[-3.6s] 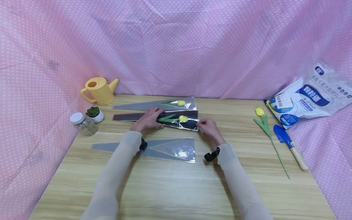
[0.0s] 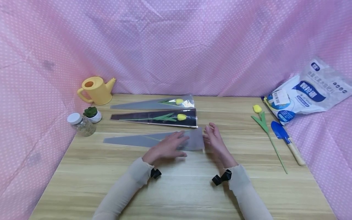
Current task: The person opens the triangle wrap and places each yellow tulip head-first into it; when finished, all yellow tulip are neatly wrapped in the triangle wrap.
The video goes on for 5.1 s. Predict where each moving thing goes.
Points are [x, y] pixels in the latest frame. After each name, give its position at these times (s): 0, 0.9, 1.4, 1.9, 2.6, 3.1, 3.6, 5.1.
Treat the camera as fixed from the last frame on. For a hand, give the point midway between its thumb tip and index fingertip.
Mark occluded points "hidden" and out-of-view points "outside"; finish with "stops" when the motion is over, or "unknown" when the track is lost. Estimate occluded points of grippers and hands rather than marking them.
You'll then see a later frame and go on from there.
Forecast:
left hand: [187, 147] [191, 137] [188, 140] [187, 141] [188, 141] [186, 139] stops
right hand: [208, 125] [201, 125] [197, 128] [194, 132] [191, 131] [197, 137] [198, 140] [204, 135]

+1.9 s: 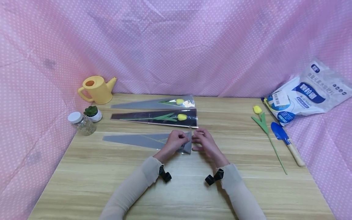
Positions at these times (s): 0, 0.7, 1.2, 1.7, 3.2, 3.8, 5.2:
right hand: [195, 132] [192, 131] [198, 137] [199, 140] [204, 135] [238, 125] [271, 139]

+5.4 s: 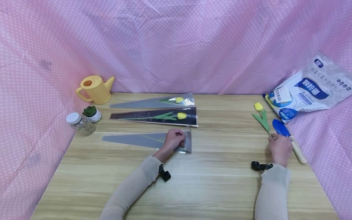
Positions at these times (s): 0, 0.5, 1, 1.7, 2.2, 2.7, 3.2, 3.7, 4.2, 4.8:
yellow tulip: [268, 128] [266, 130] [260, 129] [255, 127] [253, 124] [249, 122] [249, 122] [242, 127] [234, 126] [239, 125]
right hand: [273, 137] [269, 140] [258, 136] [254, 131] [251, 128] [245, 126] [242, 123] [232, 127] [224, 127] [227, 126]

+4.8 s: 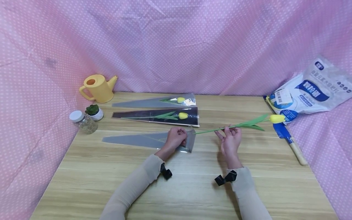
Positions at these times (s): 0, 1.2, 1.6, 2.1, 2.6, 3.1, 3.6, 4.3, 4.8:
yellow tulip: [241, 125] [226, 127] [229, 125] [224, 127] [220, 127] [212, 128] [209, 129] [202, 131] [201, 131]
right hand: [228, 126] [212, 128] [220, 124] [216, 127] [216, 124] [210, 126] [213, 126] [205, 129] [213, 127]

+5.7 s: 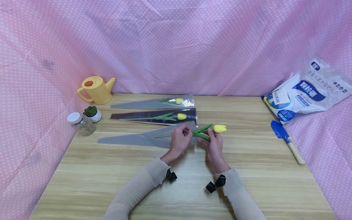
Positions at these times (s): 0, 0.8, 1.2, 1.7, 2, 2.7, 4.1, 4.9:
gray triangle wrap: [154, 137] [154, 138] [154, 138] [154, 138] [154, 138] [157, 137] [166, 134] [166, 131]
left hand: [190, 132] [191, 132] [191, 132] [191, 132] [192, 132] [192, 129] [166, 134] [164, 131]
right hand: [208, 128] [202, 131] [199, 132] [203, 131] [200, 132] [202, 131] [211, 127] [217, 125]

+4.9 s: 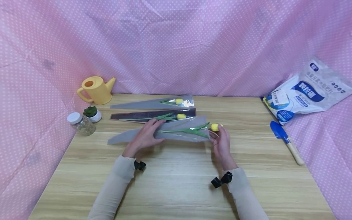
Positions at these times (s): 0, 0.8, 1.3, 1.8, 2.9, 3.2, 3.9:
yellow tulip: [190, 130] [188, 130] [184, 131] [182, 131] [177, 131] [175, 131] [168, 130]
right hand: [217, 126] [217, 124] [212, 127] [212, 128] [212, 125] [210, 126] [205, 129]

